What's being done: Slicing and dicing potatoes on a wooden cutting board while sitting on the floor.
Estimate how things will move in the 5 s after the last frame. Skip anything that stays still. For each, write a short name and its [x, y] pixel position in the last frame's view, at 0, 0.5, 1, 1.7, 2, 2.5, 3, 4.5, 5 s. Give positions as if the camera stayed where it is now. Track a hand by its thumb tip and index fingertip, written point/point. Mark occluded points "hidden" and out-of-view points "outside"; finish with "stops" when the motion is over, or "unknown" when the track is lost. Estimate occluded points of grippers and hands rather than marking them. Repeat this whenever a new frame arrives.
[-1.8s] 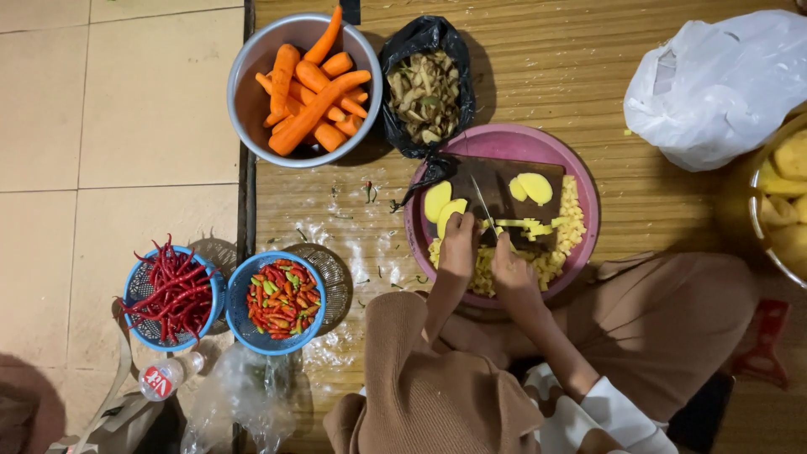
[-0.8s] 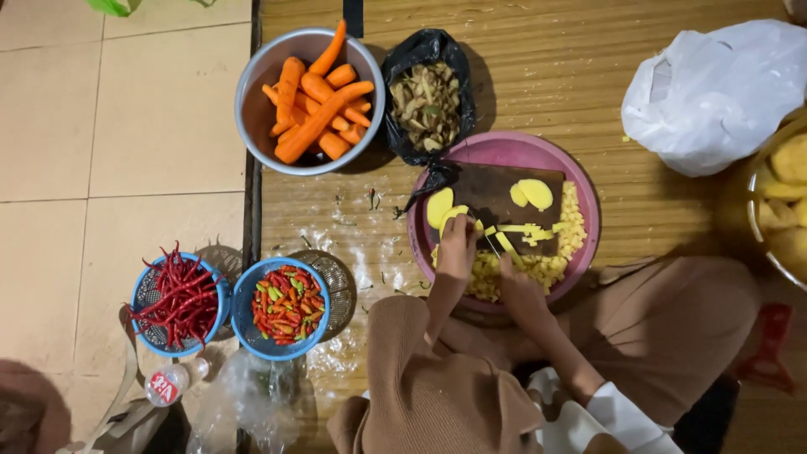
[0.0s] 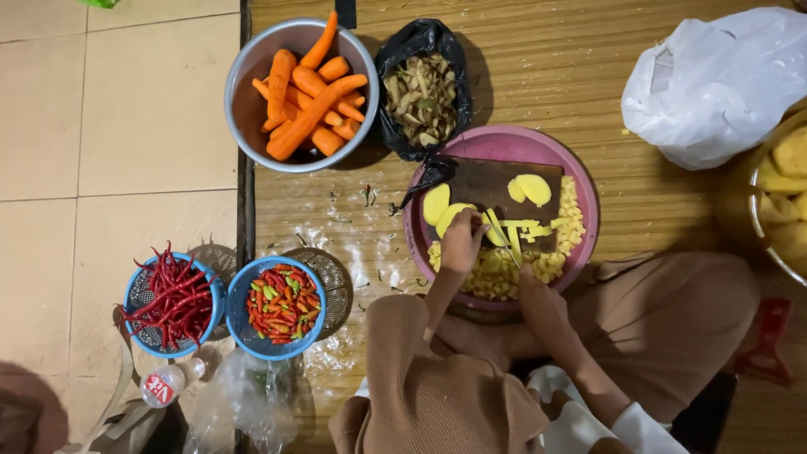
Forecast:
kitchen knife: [511, 252] [510, 249] [515, 235] [484, 254] [484, 254] [482, 254] [485, 253] [486, 247] [463, 273]
potato strip: hidden [494, 222] [480, 208] stops
left hand: [489, 227]/[478, 221] [485, 225]/[475, 221] [490, 231]/[487, 220] [478, 218]/[486, 232] [480, 218]/[488, 234] [485, 227]/[491, 240] [497, 234]/[500, 247] [494, 257]/[489, 264] [472, 284]/[472, 279]
right hand: [529, 289]/[526, 267] [530, 285]/[529, 263] [515, 268]/[522, 252] [506, 280]/[498, 269] [503, 281]/[504, 268] [503, 283]/[501, 268] [503, 279]/[502, 259] [493, 276]/[509, 230] [474, 301]/[480, 253]

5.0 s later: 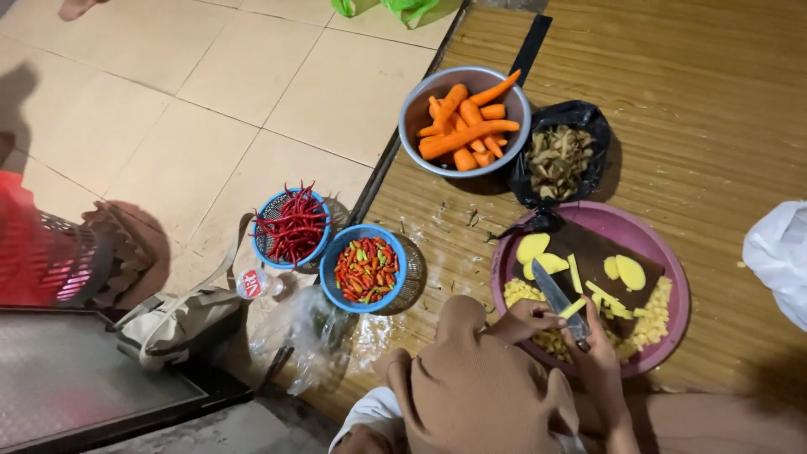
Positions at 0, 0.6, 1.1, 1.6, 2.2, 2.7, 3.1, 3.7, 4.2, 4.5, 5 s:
kitchen knife: [561, 305] [558, 309] [580, 303] [584, 307] [609, 325] [597, 320] [589, 318] [589, 312] [580, 308] stops
potato strip: [572, 308] [569, 312] [578, 306] [578, 309] [580, 290] [574, 292] stops
left hand: [558, 325]/[558, 323] [551, 324]/[553, 327] [574, 323]/[568, 321] [566, 317]/[564, 313] [562, 295]/[572, 287] [558, 298]/[559, 287] [557, 297]/[554, 293] [559, 298]/[554, 296] [558, 298]/[553, 293] stops
right hand: [564, 331]/[583, 296] [563, 340]/[581, 304] [575, 326]/[592, 299] [586, 334]/[598, 305] [605, 363]/[613, 332] [596, 367]/[598, 328] [594, 363]/[594, 324] [586, 354]/[588, 320] [580, 352]/[582, 318] [579, 356]/[584, 323] [585, 352]/[584, 319]

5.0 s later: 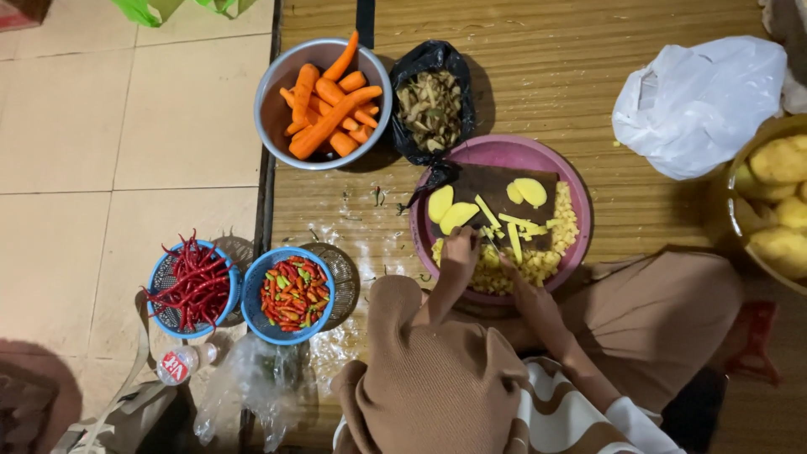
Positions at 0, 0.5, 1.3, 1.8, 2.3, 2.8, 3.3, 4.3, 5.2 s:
kitchen knife: [497, 251] [494, 255] [563, 256] [511, 253] [521, 259] [532, 237] [529, 250] [518, 253] [506, 258]
potato strip: [514, 242] [514, 242] [523, 247] [444, 237] [477, 229] [493, 231] [501, 230] [494, 235] [493, 236]
left hand: [478, 242]/[474, 239] [476, 242]/[471, 242] [500, 241]/[512, 229] [441, 247]/[437, 241] [467, 243]/[463, 234] [487, 245]/[482, 235] [488, 242]/[483, 239] [488, 242]/[485, 243] [485, 246]/[483, 246]
right hand: [515, 289]/[503, 260] [510, 293]/[500, 264] [570, 295]/[564, 257] [522, 292]/[515, 267] [530, 293]/[521, 272] [537, 271]/[529, 242] [543, 295]/[530, 259] [526, 290]/[519, 260] [519, 301]/[513, 272]

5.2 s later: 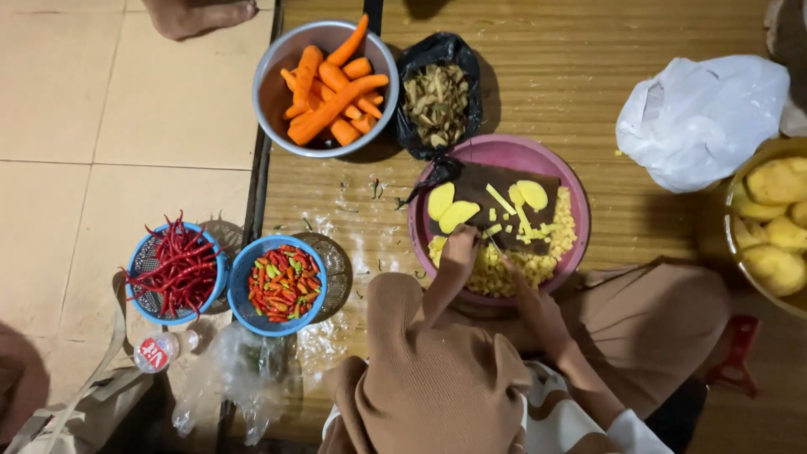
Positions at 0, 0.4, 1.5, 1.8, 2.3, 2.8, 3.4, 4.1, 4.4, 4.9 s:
kitchen knife: [501, 253] [499, 254] [531, 253] [553, 246] [554, 247] [532, 254] [519, 248] [520, 247] [512, 248] [510, 246]
potato strip: [501, 199] [501, 199] [501, 199] [501, 199] [501, 199] [517, 205] [506, 224] [504, 226] [497, 228] [497, 226]
left hand: [480, 241]/[477, 240] [479, 239]/[478, 239] [490, 239]/[489, 234] [500, 213]/[498, 198] [514, 234]/[514, 227] [482, 208]/[485, 201] [484, 235]/[476, 233] [481, 236]/[472, 234] stops
right hand: [512, 297]/[507, 268] [513, 294]/[504, 266] [544, 291]/[532, 259] [563, 289]/[557, 253] [568, 289]/[561, 254] [541, 292]/[534, 259] [528, 289]/[522, 256] [527, 289]/[520, 257] [527, 289]/[521, 258] [514, 289]/[510, 260]

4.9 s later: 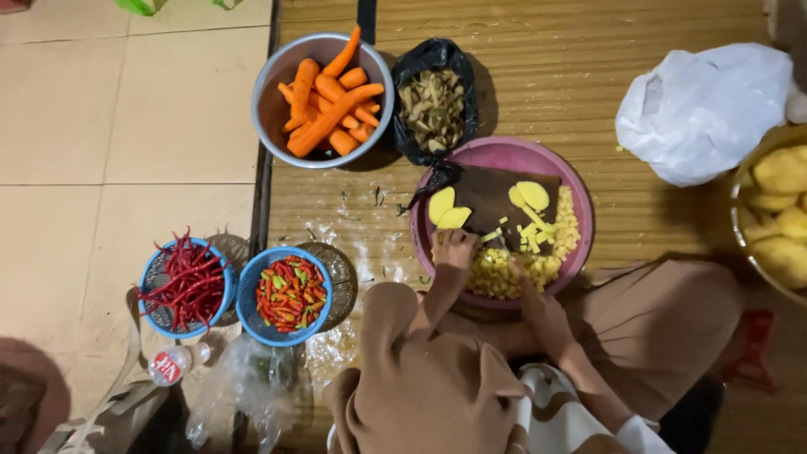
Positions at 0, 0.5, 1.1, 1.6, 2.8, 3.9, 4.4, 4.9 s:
kitchen knife: [508, 253] [497, 255] [498, 259] [491, 260] [496, 262] [508, 261] [502, 260] [497, 257]
left hand: [476, 244]/[470, 242] [475, 243]/[468, 240] [474, 239]/[472, 242] [472, 239]/[472, 242] [458, 235]/[460, 231] [468, 247]/[469, 248] stops

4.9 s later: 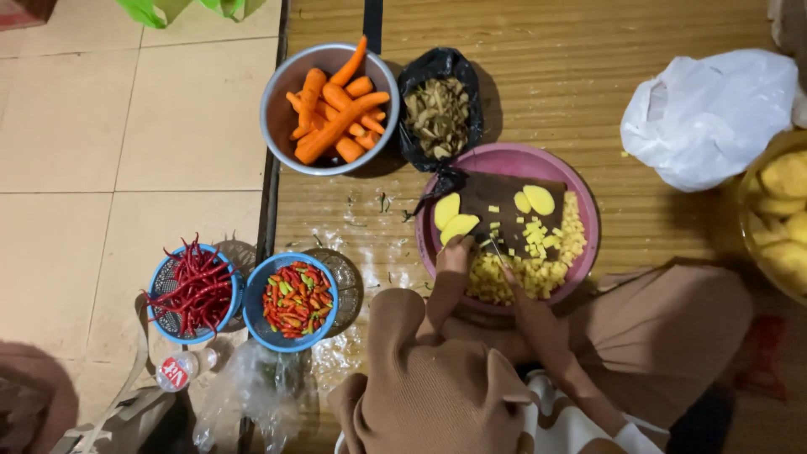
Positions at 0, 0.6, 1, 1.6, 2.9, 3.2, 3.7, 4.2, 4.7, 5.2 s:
kitchen knife: [501, 260] [488, 258] [486, 261] [564, 256] [584, 261] [541, 258] [516, 257] [517, 254] stops
small potato slice: [522, 202] [522, 202] [522, 202] [522, 202] [515, 215] [509, 238] [494, 238] [497, 233] stops
left hand: [473, 251]/[472, 250] [471, 249]/[469, 251] [467, 247]/[466, 249] [520, 242]/[503, 210] [518, 224]/[509, 218] [512, 243]/[507, 238] [486, 242]/[488, 238] [493, 239]/[488, 238] [489, 239]/[488, 238] [494, 235]/[491, 237]
right hand: [513, 304]/[506, 276] [513, 308]/[503, 290] [524, 306]/[504, 287] [567, 299]/[563, 263] [585, 303]/[586, 274] [553, 302]/[546, 276] [524, 301]/[515, 266] [521, 297]/[513, 267] [522, 297]/[512, 262] [523, 295]/[515, 260]

